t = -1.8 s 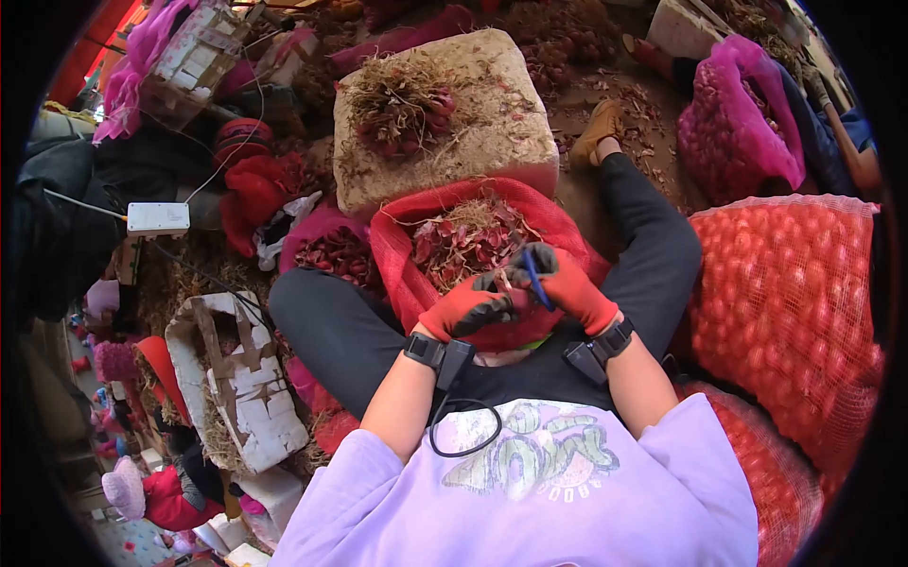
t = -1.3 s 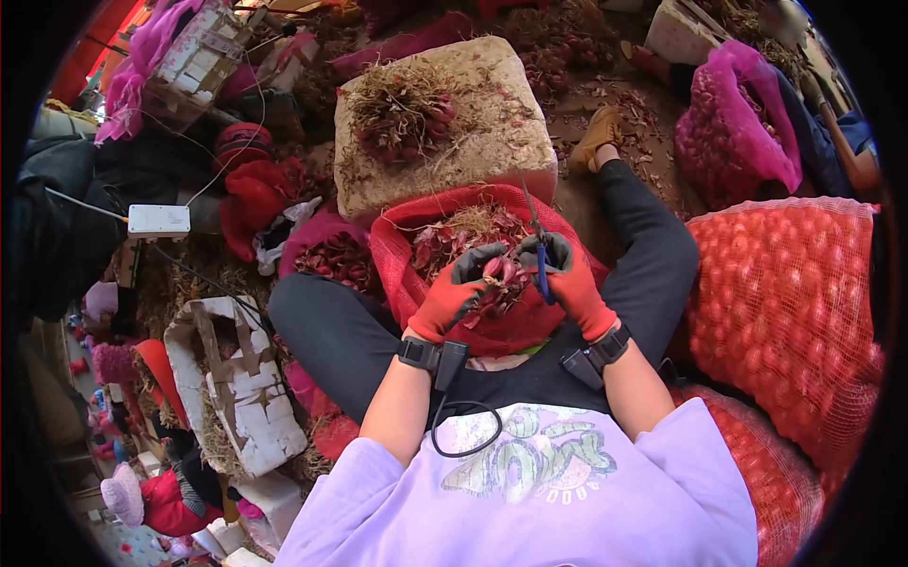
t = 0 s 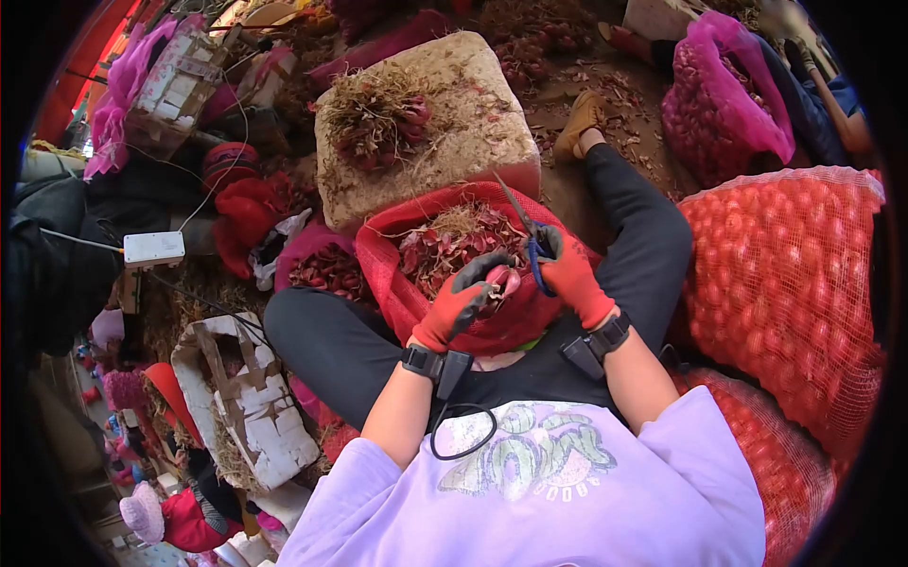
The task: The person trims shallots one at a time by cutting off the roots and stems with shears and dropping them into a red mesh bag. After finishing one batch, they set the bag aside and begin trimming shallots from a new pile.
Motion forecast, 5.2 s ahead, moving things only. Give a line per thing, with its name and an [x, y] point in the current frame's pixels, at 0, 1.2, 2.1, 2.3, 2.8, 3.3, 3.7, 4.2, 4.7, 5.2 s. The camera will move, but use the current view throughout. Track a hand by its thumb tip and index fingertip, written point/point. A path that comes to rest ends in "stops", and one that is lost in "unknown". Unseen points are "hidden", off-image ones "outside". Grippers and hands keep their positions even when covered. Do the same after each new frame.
blue-handled shears: [528, 232] [532, 226] [502, 225] [417, 208] [433, 165] [414, 187] [466, 198] [504, 227] [500, 262] [489, 275]
red shallot: [501, 281] [298, 272] hidden hidden hidden hidden hidden hidden hidden hidden
red shallot: hidden hidden [371, 173] [366, 198] [360, 202] [361, 205] [392, 210] [474, 268] [435, 273] [453, 272]
left hand: [493, 284]/[501, 259] [305, 270]/[313, 261] [373, 177]/[373, 171] [369, 199]/[371, 194] [364, 198]/[363, 199] [361, 201]/[363, 200] [372, 207]/[377, 207] [455, 261]/[476, 260] [412, 247]/[441, 246] [438, 258]/[449, 244]
right hand: [525, 254]/[527, 236] [532, 251]/[523, 247] [510, 249]/[505, 235] [431, 227]/[433, 211] [432, 186]/[448, 186] [415, 194]/[438, 199] [469, 217]/[471, 225] [491, 253]/[483, 243] [494, 292]/[508, 261] [488, 306]/[517, 283]

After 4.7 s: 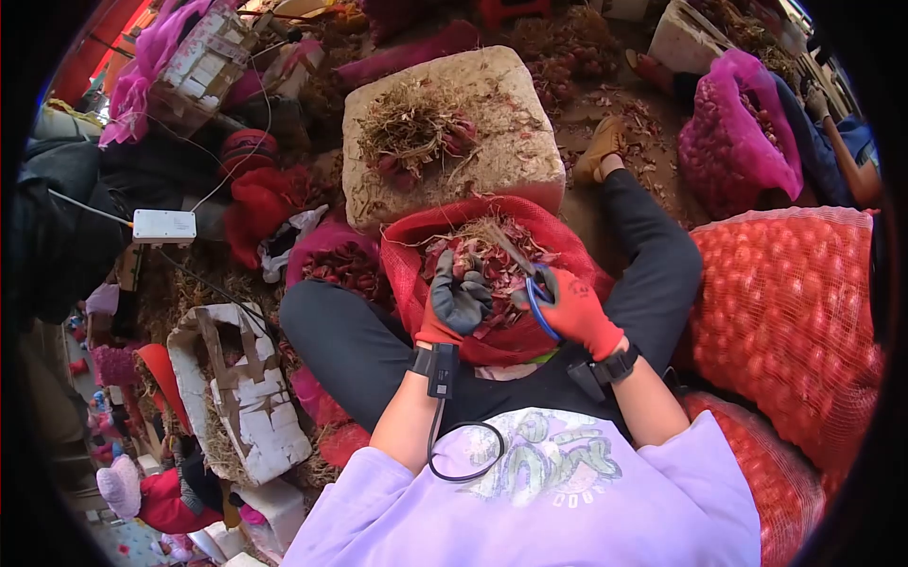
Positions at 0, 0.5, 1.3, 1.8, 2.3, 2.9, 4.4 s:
blue-handled shears: [528, 275] [514, 287] [522, 287] [527, 285] [543, 267] [530, 269] [526, 281]
red shallot: [463, 281] [481, 281] [476, 279] [478, 259] [490, 258] [480, 264] [471, 256]
left hand: [442, 253]/[471, 255] [468, 266]/[478, 253] [477, 265]/[484, 264] [471, 264]/[470, 250] [491, 271]/[482, 244] [462, 256]/[482, 258] [468, 267]/[464, 245]
right hand: [521, 303]/[535, 274] [512, 316]/[539, 296] [521, 307]/[542, 292] [520, 308]/[540, 287] [534, 286]/[530, 292] [525, 290]/[541, 267] [526, 305]/[540, 293]

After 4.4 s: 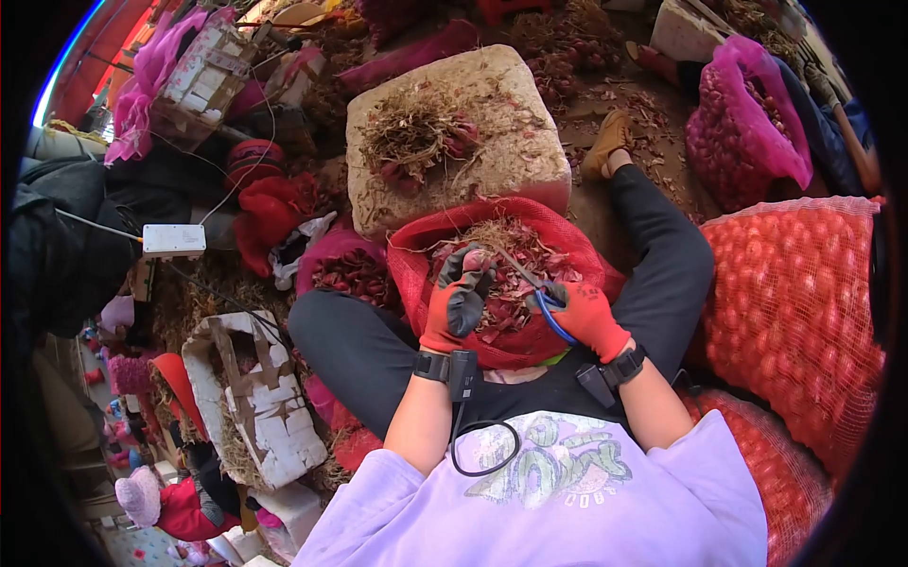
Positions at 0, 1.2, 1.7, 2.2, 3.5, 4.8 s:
blue-handled shears: [533, 283] [533, 289] [550, 279] [535, 286] [535, 265] [548, 267]
red shallot: [475, 261] [466, 269] [488, 277] [477, 286] [527, 299] [510, 290]
left hand: [473, 272]/[468, 250] [457, 271]/[468, 260] [474, 274]/[491, 267] [466, 270]/[490, 274] [537, 307]/[537, 272] [499, 272]/[518, 262]
right hand: [533, 308]/[548, 295] [547, 309]/[555, 291] [542, 294]/[547, 286] [538, 306]/[540, 295] [539, 285]/[549, 272] [539, 283]/[545, 277]

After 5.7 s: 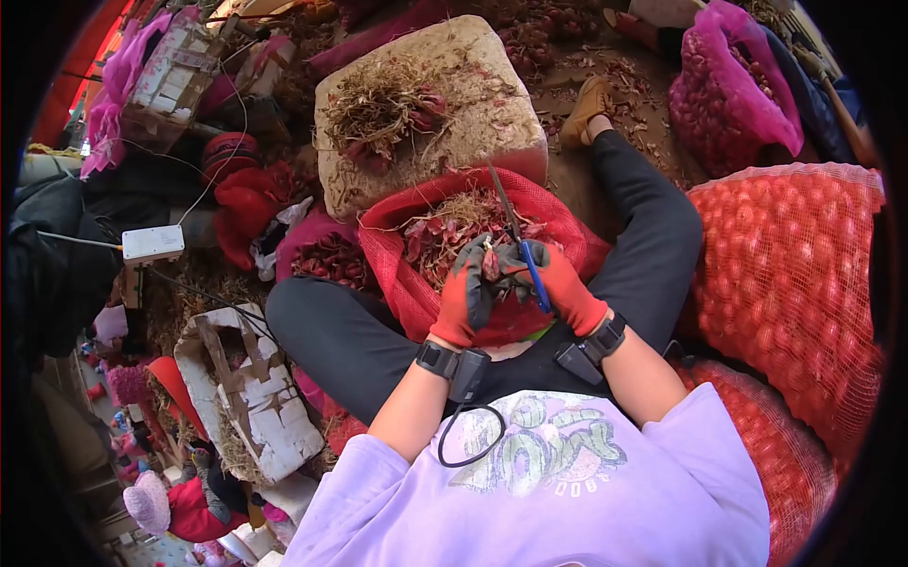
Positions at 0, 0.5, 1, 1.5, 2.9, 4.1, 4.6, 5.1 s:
blue-handled shears: [519, 241] [520, 240] [505, 247] [519, 248] [535, 228] [515, 236] [524, 229] [543, 217]
red shallot: [491, 264] [494, 262] [498, 256] [498, 247] [512, 241] [497, 259] [496, 250] [511, 246]
left hand: [484, 257]/[499, 247] [478, 254]/[496, 249] [479, 256]/[498, 244] [493, 249]/[509, 254] [525, 257]/[530, 241] [500, 261]/[509, 256] [491, 248]/[498, 249] [506, 258]/[498, 240]
right hand: [508, 270]/[502, 259] [504, 264]/[510, 244] [497, 271]/[513, 244] [500, 264]/[504, 241] [513, 238]/[512, 232] [503, 274]/[501, 252] [508, 253]/[511, 242] [522, 242]/[514, 236]

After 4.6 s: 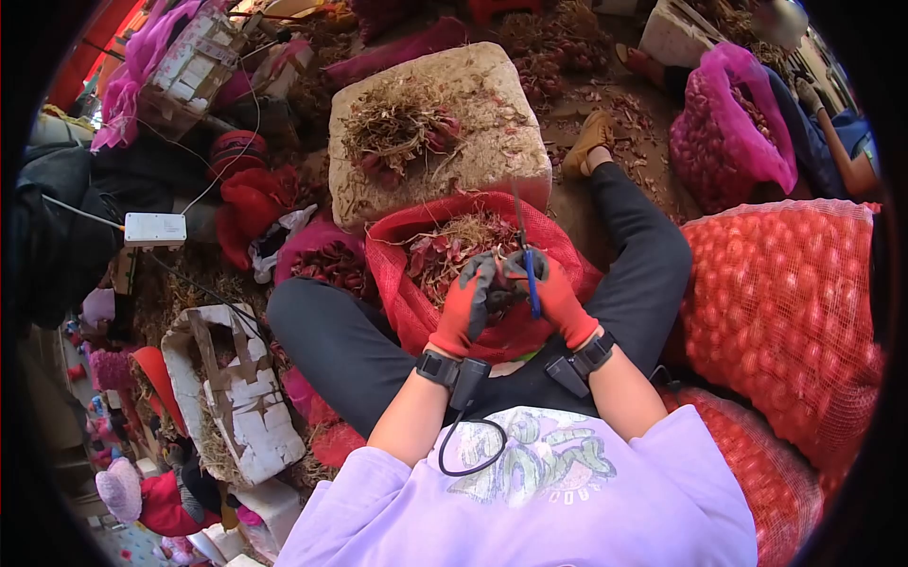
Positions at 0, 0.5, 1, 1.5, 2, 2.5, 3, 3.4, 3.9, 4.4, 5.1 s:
blue-handled shears: [526, 252] [546, 242] [552, 242] [490, 283] [495, 286] [512, 279] [514, 279] [501, 286] [502, 287] [514, 267] [530, 256]
red shallot: [499, 271] [513, 267] [451, 263] [437, 275] [444, 278] [440, 265] [427, 267] [446, 275] [432, 268] [478, 283] hidden
left hand: [496, 268]/[501, 269] [508, 278]/[502, 261] [433, 257]/[446, 241] [432, 272]/[434, 259] [445, 279]/[439, 264] [435, 271]/[432, 250] [429, 271]/[420, 252] [447, 277]/[440, 259] [442, 278]/[423, 252] [458, 282]/[468, 276] [362, 249]/[366, 243]
right hand: [510, 275]/[513, 265] [525, 265]/[517, 258] [533, 265]/[527, 253] [489, 316]/[514, 285] [500, 310]/[519, 288] [504, 301]/[524, 275] [507, 302]/[526, 280] [500, 305]/[520, 288] [496, 310]/[511, 292] [506, 289]/[501, 294] [523, 271]/[514, 278]

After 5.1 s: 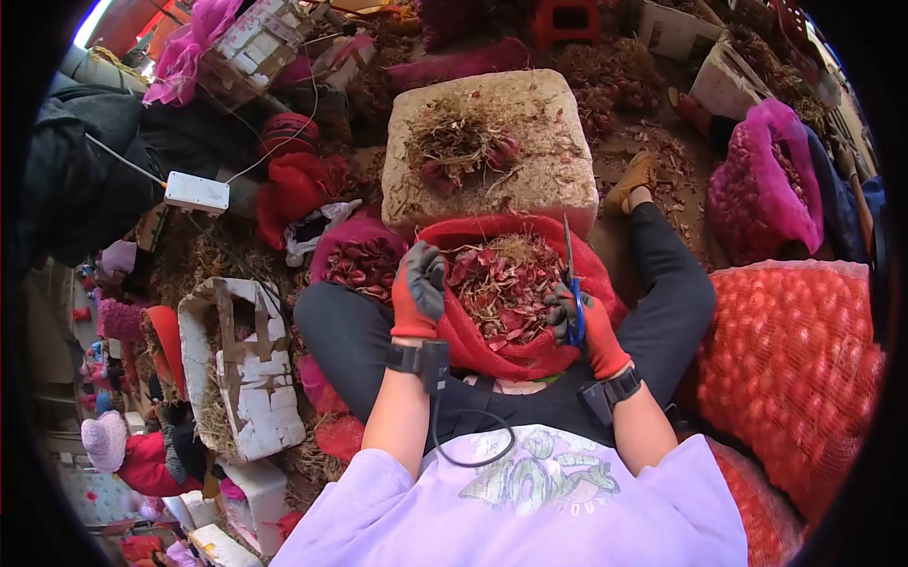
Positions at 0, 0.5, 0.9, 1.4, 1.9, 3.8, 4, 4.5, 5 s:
blue-handled shears: [572, 282] [564, 283] [467, 195] [488, 205] [501, 224] hidden [518, 208] [508, 224] [496, 292]
red shallot: [431, 172] [430, 169] [419, 176] [403, 186] hidden hidden hidden [490, 261] [472, 291]
left hand: [412, 250]/[416, 245] [440, 178]/[428, 165] [430, 179]/[427, 171] [407, 181]/[415, 186] [431, 212]/[440, 193] [536, 241]/[540, 234] [508, 243]/[511, 236] [487, 269]/[492, 263] [469, 282]/[482, 285]
right hand: [564, 295]/[553, 300] [559, 300]/[553, 303] [465, 201]/[484, 216] [486, 206]/[493, 231] [509, 225]/[518, 224] [534, 235]/[549, 223] [518, 229]/[531, 215] [498, 242]/[493, 242] [483, 307]/[479, 305]

